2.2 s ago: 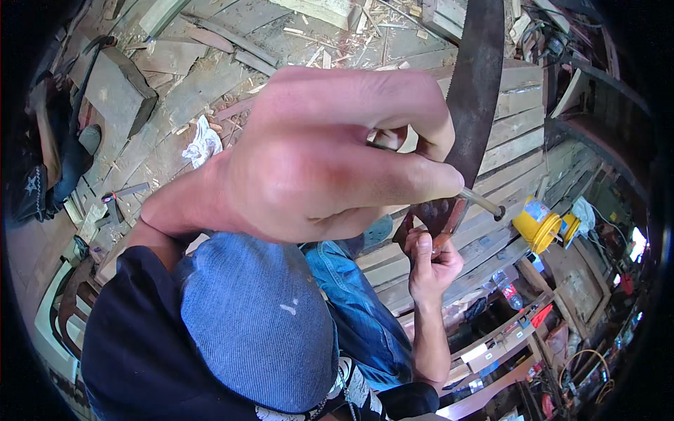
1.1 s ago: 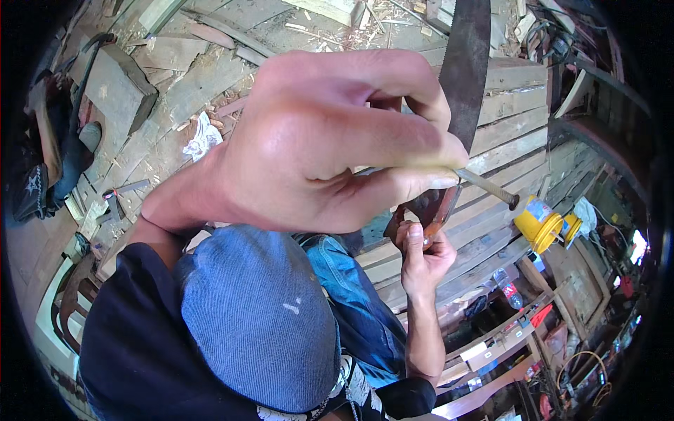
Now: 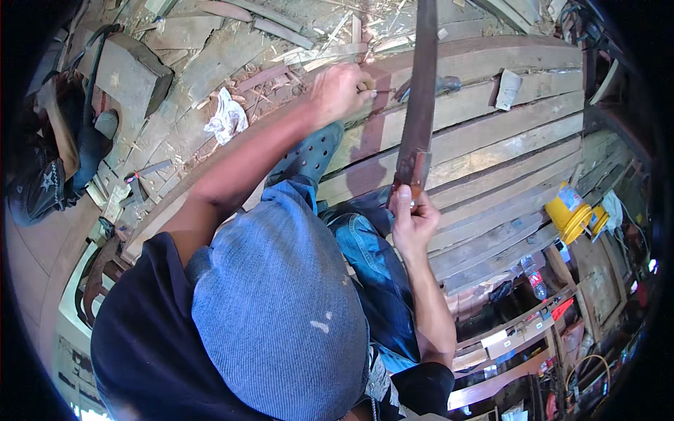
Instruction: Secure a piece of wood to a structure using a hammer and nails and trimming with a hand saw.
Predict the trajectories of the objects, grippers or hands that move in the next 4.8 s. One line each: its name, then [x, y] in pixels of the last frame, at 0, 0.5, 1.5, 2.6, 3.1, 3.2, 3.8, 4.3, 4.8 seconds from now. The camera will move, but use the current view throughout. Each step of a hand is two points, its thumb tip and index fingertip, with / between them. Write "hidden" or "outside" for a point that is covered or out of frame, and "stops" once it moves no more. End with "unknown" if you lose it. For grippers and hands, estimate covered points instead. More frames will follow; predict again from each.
hand saw with wooden handle: [421, 95] [391, 104] [392, 99] [390, 101] [390, 107] [387, 103] [391, 105] [389, 98] [387, 101]
right hand: [401, 189]/[395, 201] [374, 182]/[373, 191] [392, 175]/[393, 196] [384, 183]/[380, 197] [382, 185]/[380, 202] [379, 180]/[379, 199] [382, 187]/[377, 205] [378, 179]/[376, 199] [373, 181]/[369, 197]

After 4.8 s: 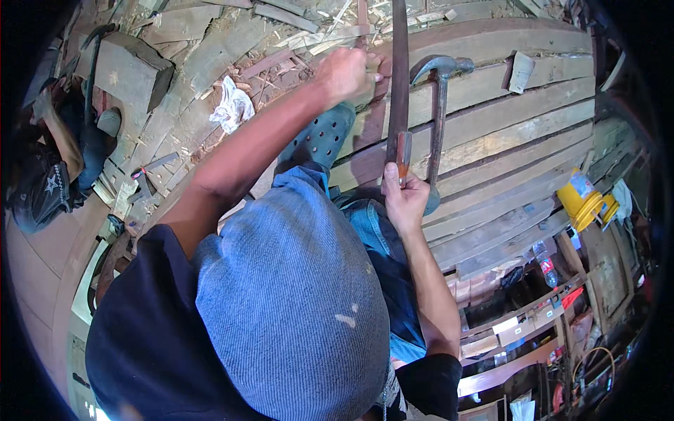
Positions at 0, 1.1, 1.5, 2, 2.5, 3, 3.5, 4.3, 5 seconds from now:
hand saw with wooden handle: [399, 82] hidden hidden hidden hidden [599, 148] [624, 170] [641, 189] hidden
left hand: [378, 78]/[378, 64] [374, 81]/[372, 72] [371, 72]/[367, 68] [272, 28]/[266, 34] [184, 50]/[187, 74] [162, 57]/[166, 80] [120, 36]/[127, 60] unknown
right hand: [387, 166]/[384, 182] [447, 176]/[447, 194] [462, 170]/[459, 184] [478, 117]/[484, 143] [487, 71]/[487, 98] [524, 131]/[516, 144] [487, 141]/[478, 154] [451, 134]/[467, 139] [423, 158]/[431, 158]

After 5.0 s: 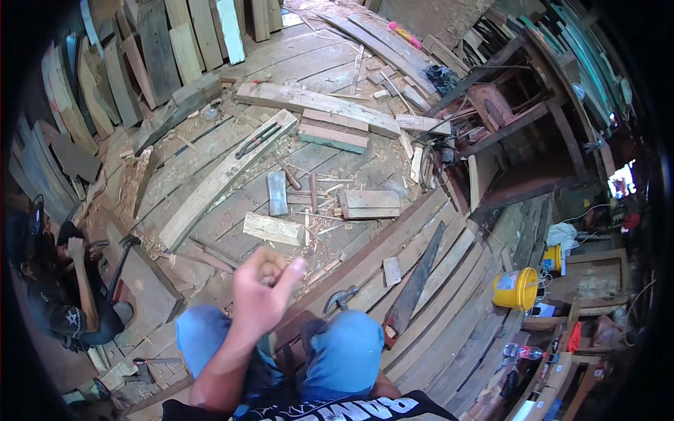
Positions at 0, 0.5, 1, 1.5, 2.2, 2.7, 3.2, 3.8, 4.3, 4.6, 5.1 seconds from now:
long metal nail: hidden hidden [267, 230] [254, 257] [250, 264] [251, 269] [250, 266] [291, 304] [303, 307] stops
claw hammer: [343, 305] [367, 311] [413, 235] [401, 263] [383, 253] [378, 259] [372, 258] [367, 261] [363, 261] stops
left hand: [304, 264]/[290, 272] [312, 271]/[317, 268] [271, 243]/[286, 259] [250, 267]/[277, 293] [250, 272]/[271, 300] [254, 279]/[276, 307] [252, 278]/[270, 308] [278, 307]/[272, 323] [289, 312]/[280, 322] [296, 314]/[287, 316] [303, 318]/[295, 311]
right hand: [355, 350]/[361, 349] [365, 322]/[372, 324] [406, 266]/[402, 274] [359, 309]/[359, 302] [367, 268]/[365, 298] [356, 277]/[358, 301] [350, 281]/[355, 302] [335, 286]/[338, 294] [332, 288]/[333, 297] stops

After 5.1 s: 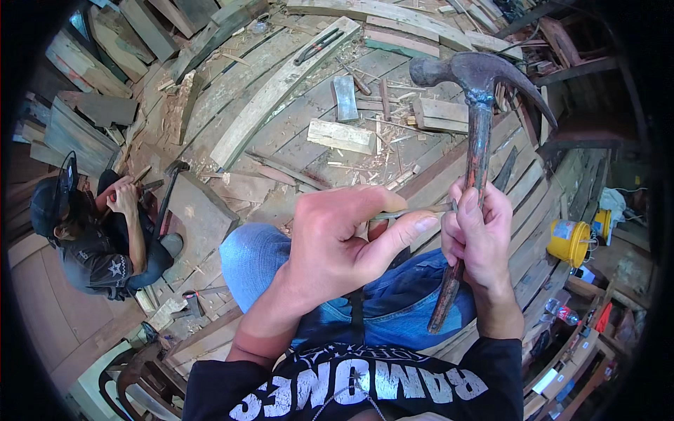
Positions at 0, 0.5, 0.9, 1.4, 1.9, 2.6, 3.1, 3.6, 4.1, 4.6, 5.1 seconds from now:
long metal nail: [417, 210] [414, 212] [414, 210] [415, 208] [417, 210] [184, 338] [171, 364] [193, 378] [199, 352] [386, 202] [403, 215]
claw hammer: [477, 158] [474, 159] [472, 159] [469, 159] [470, 159] [383, 107] [344, 113] [363, 106] [452, 158] [443, 219] [433, 225]
blue-grey sharpening stone: [344, 98] [344, 98] [344, 98] [344, 98] [344, 98] [344, 98] [344, 98] [343, 100] [418, 166] [427, 212] [423, 214]
left hand: [415, 224]/[405, 215] [412, 225]/[403, 215] [413, 223]/[404, 212] [414, 222]/[407, 206] [417, 226]/[403, 211] [186, 338]/[216, 324] [154, 378]/[179, 347] [174, 385]/[191, 366] [194, 363]/[244, 327] [385, 210]/[379, 211] [407, 222]/[395, 219]
right hand: [460, 190]/[448, 204] [457, 191]/[447, 205] [455, 188]/[446, 201] [453, 188]/[443, 198] [461, 181]/[446, 197] [360, 111]/[378, 109] [338, 111]/[348, 105] [350, 107]/[361, 107] [432, 185]/[442, 175] [432, 237]/[441, 224] [429, 237]/[438, 229]

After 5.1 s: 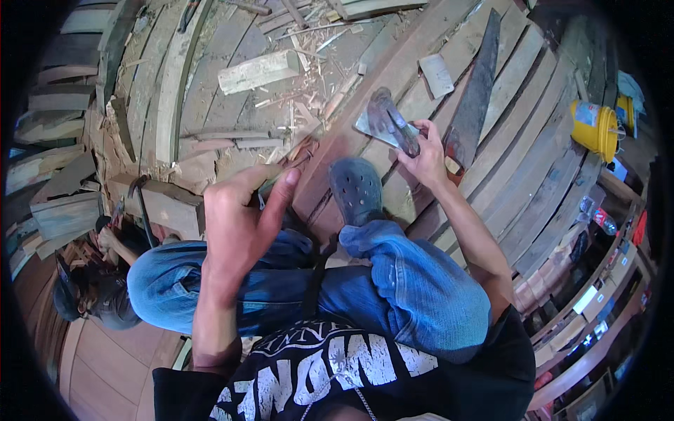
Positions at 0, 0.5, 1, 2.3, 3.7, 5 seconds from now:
long metal nail: [289, 165] [385, 133] hidden hidden [403, 141] [401, 144]
claw hammer: [401, 135] [429, 173] [425, 162] [452, 156] [457, 159] [457, 159]
blue-grey sharpening stone: [381, 125] [394, 129] [391, 128] [395, 130] [386, 124] [401, 127]
left hand: [292, 176]/[282, 175] [374, 139]/[374, 134] [362, 135]/[365, 129] [388, 129]/[356, 112] [394, 138]/[385, 136] [379, 141]/[378, 108]
right hand: [402, 151]/[411, 137] [419, 184]/[418, 195] [411, 170]/[412, 180] [447, 149]/[447, 158] [421, 141]/[430, 130] [402, 157]/[399, 164]

